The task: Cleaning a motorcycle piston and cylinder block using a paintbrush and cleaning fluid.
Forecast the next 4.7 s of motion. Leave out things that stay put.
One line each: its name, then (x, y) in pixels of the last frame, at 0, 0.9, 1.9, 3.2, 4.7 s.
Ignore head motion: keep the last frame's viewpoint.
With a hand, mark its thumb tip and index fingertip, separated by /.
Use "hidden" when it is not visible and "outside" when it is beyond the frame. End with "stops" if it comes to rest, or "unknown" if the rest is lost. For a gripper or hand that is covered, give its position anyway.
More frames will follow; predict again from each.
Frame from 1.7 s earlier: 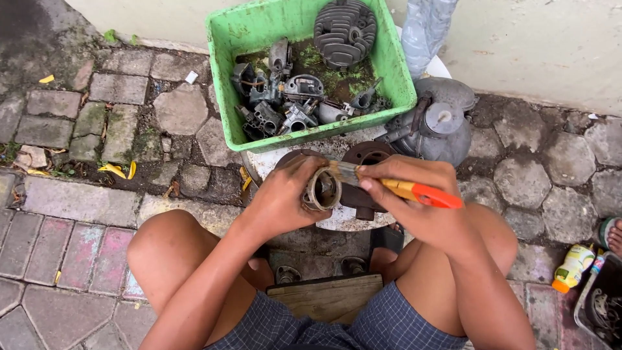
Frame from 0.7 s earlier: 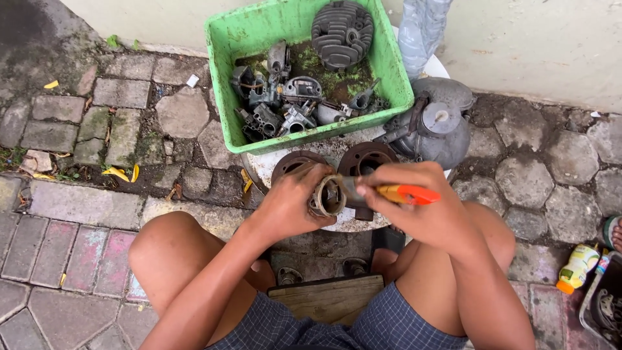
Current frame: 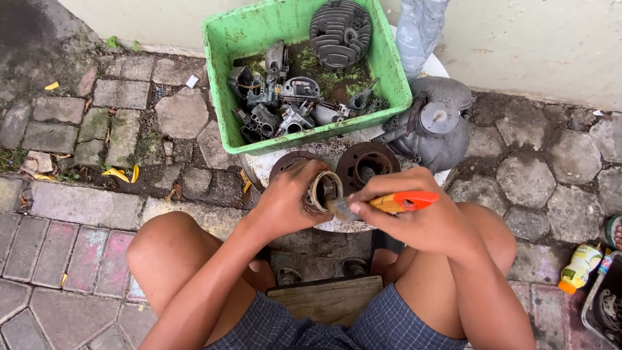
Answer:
silver metal piston: (323, 192) (316, 186) (316, 165) (326, 160) (345, 188)
orange-handled paintbrush: (383, 204) (380, 200) (367, 188) (366, 196) (370, 219)
left hand: (331, 223)/(329, 173) (327, 211)/(324, 168) (322, 165)/(314, 142) (335, 166)/(321, 134) (362, 211)/(346, 160)
right hand: (356, 204)/(353, 209) (350, 200)/(344, 202) (342, 181)/(336, 178) (343, 183)/(340, 182) (349, 221)/(348, 207)

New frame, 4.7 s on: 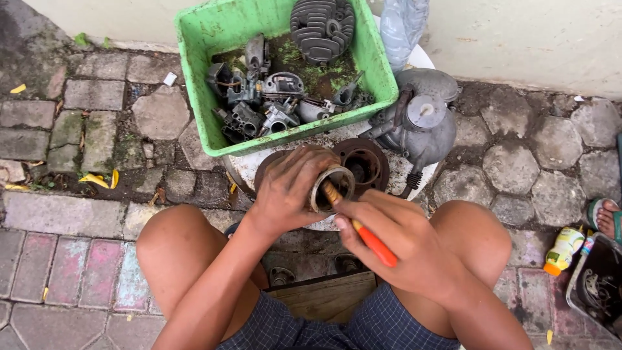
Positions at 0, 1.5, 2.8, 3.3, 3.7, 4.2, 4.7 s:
silver metal piston: (330, 189) (296, 217) (303, 204) (302, 215) (292, 216) (297, 220) (311, 226)
orange-handled paintbrush: (357, 224) (356, 241) (358, 232) (366, 225) (361, 226) (353, 254) (348, 251)
left hand: (349, 211)/(331, 160) (312, 236)/(306, 193) (305, 209)/(304, 178) (319, 219)/(303, 184) (317, 224)/(291, 185) (319, 232)/(298, 189) (329, 222)/(314, 198)
right hand: (335, 226)/(334, 212) (356, 256)/(343, 243) (343, 240)/(337, 231) (364, 229)/(352, 225) (364, 228)/(350, 222) (345, 259)/(338, 256) (328, 255)/(324, 246)

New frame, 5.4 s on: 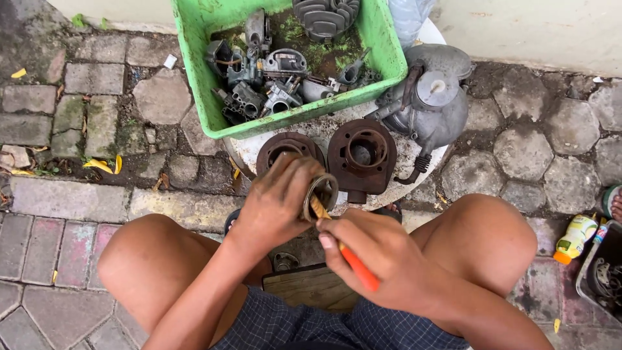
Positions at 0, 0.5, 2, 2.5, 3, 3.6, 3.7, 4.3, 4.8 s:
silver metal piston: (319, 197) (300, 201) (317, 172) (322, 173) (311, 176) (307, 167) (309, 163) (308, 163) (296, 159)
orange-handled paintbrush: (340, 244) (364, 225) (391, 200) (401, 209) (396, 196) (397, 189) (400, 188) (361, 210) (334, 220)
left hand: (326, 200)/(318, 168) (317, 209)/(299, 169) (296, 149)/(301, 140) (308, 152)/(313, 138) (296, 132)/(339, 153) (304, 151)/(318, 145) (310, 142)/(319, 143) (294, 135)/(317, 151) (274, 132)/(304, 142)
right hand: (323, 241)/(322, 238) (361, 233)/(345, 224) (399, 201)/(380, 196) (406, 200)/(389, 212) (406, 198)/(388, 192) (408, 181)/(387, 185) (410, 181)/(390, 179) (356, 212)/(342, 209) (330, 233)/(320, 230)

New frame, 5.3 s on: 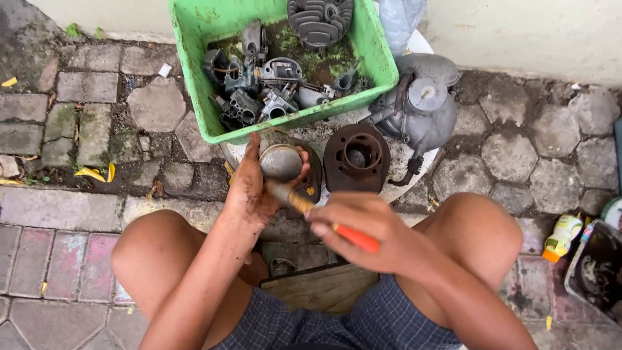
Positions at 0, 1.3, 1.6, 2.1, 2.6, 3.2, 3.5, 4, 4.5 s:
silver metal piston: (279, 158) (280, 164) (280, 169) (285, 167) (361, 148) (367, 149) (368, 149) (366, 148) (361, 147)
orange-handled paintbrush: (321, 216) (422, 124) (425, 125) (431, 127) (444, 123) (474, 133) (472, 134) (460, 133) (483, 124)
left hand: (253, 133)/(286, 145) (294, 179)/(268, 133) (295, 180)/(272, 141) (300, 179)/(279, 140) (374, 163)/(364, 120) (381, 162)/(377, 121) (380, 164)/(379, 121) (377, 166)/(375, 121) (369, 176)/(356, 109)
right hand: (318, 229)/(310, 228) (436, 110)/(425, 120) (440, 114)/(429, 125) (448, 115)/(438, 126) (451, 113)/(439, 124) (478, 124)/(465, 128) (474, 125)/(461, 129) (465, 126)/(454, 132) (494, 122)/(487, 125)

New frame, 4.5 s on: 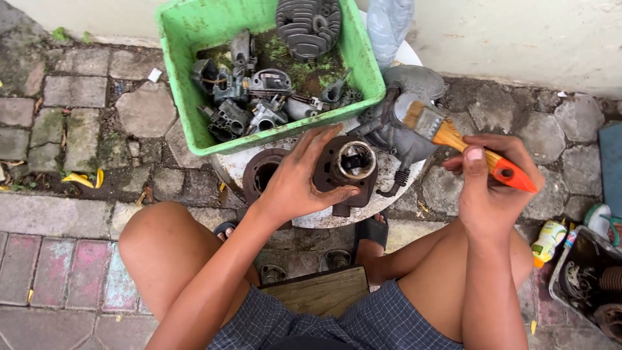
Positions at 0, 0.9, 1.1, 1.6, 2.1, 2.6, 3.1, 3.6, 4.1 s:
orange-handled paintbrush: (465, 145) (399, 128) (354, 69) (292, 57) (265, 41) (269, 51) (269, 44) (267, 1) (301, 110)
grey carburetor with rounded bowl: (242, 52) (242, 52) (242, 52) (235, 46) (249, 60) (248, 64) (248, 55) (229, 7) (248, 106)
left hand: (356, 192)/(343, 126) (207, 83)/(202, 80) (238, 77)/(222, 61) (242, 42)/(221, 37) (255, 49)/(238, 47) (256, 46)/(235, 41) (253, 32)/(236, 44) outside/(219, 2) (235, 96)/(253, 76)
right hand: (474, 145)/(469, 145) (390, 123)/(396, 120) (332, 66)/(343, 60) (280, 67)/(292, 70) (260, 49)/(270, 54) (252, 61)/(260, 57) (242, 56)/(256, 46) outside (248, 73)/(248, 113)

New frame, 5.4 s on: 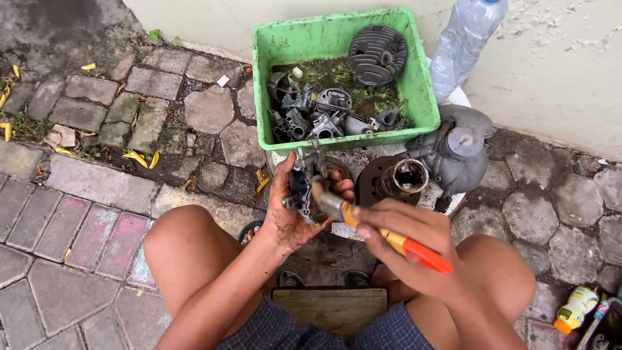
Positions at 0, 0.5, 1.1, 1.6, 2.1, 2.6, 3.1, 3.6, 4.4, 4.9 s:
orange-handled paintbrush: (379, 228) (387, 230) (393, 225) (384, 230) (389, 219) (379, 221) (377, 219) (402, 224) (370, 240) (367, 233)
grey carburetor with rounded bowl: (307, 187) (315, 189) (316, 186) (315, 183) (317, 184) (315, 181) (319, 188) (327, 199) (324, 180) (319, 180)
left hand: (287, 153)/(336, 176) (295, 154)/(341, 157) (300, 145)/(332, 169) (297, 148)/(341, 161) (304, 147)/(339, 162) (302, 145)/(327, 151) (304, 160)/(313, 158) (317, 176)/(336, 169) (322, 170)/(321, 157) (319, 167)/(319, 159)
right hand: (360, 235)/(354, 221) (372, 236)/(365, 228) (378, 225)/(374, 223) (370, 237)/(365, 233) (374, 226)/(369, 223) (366, 224)/(362, 211) (361, 230)/(358, 203) (380, 228)/(385, 223) (355, 233)/(360, 233) (351, 229)/(358, 233)

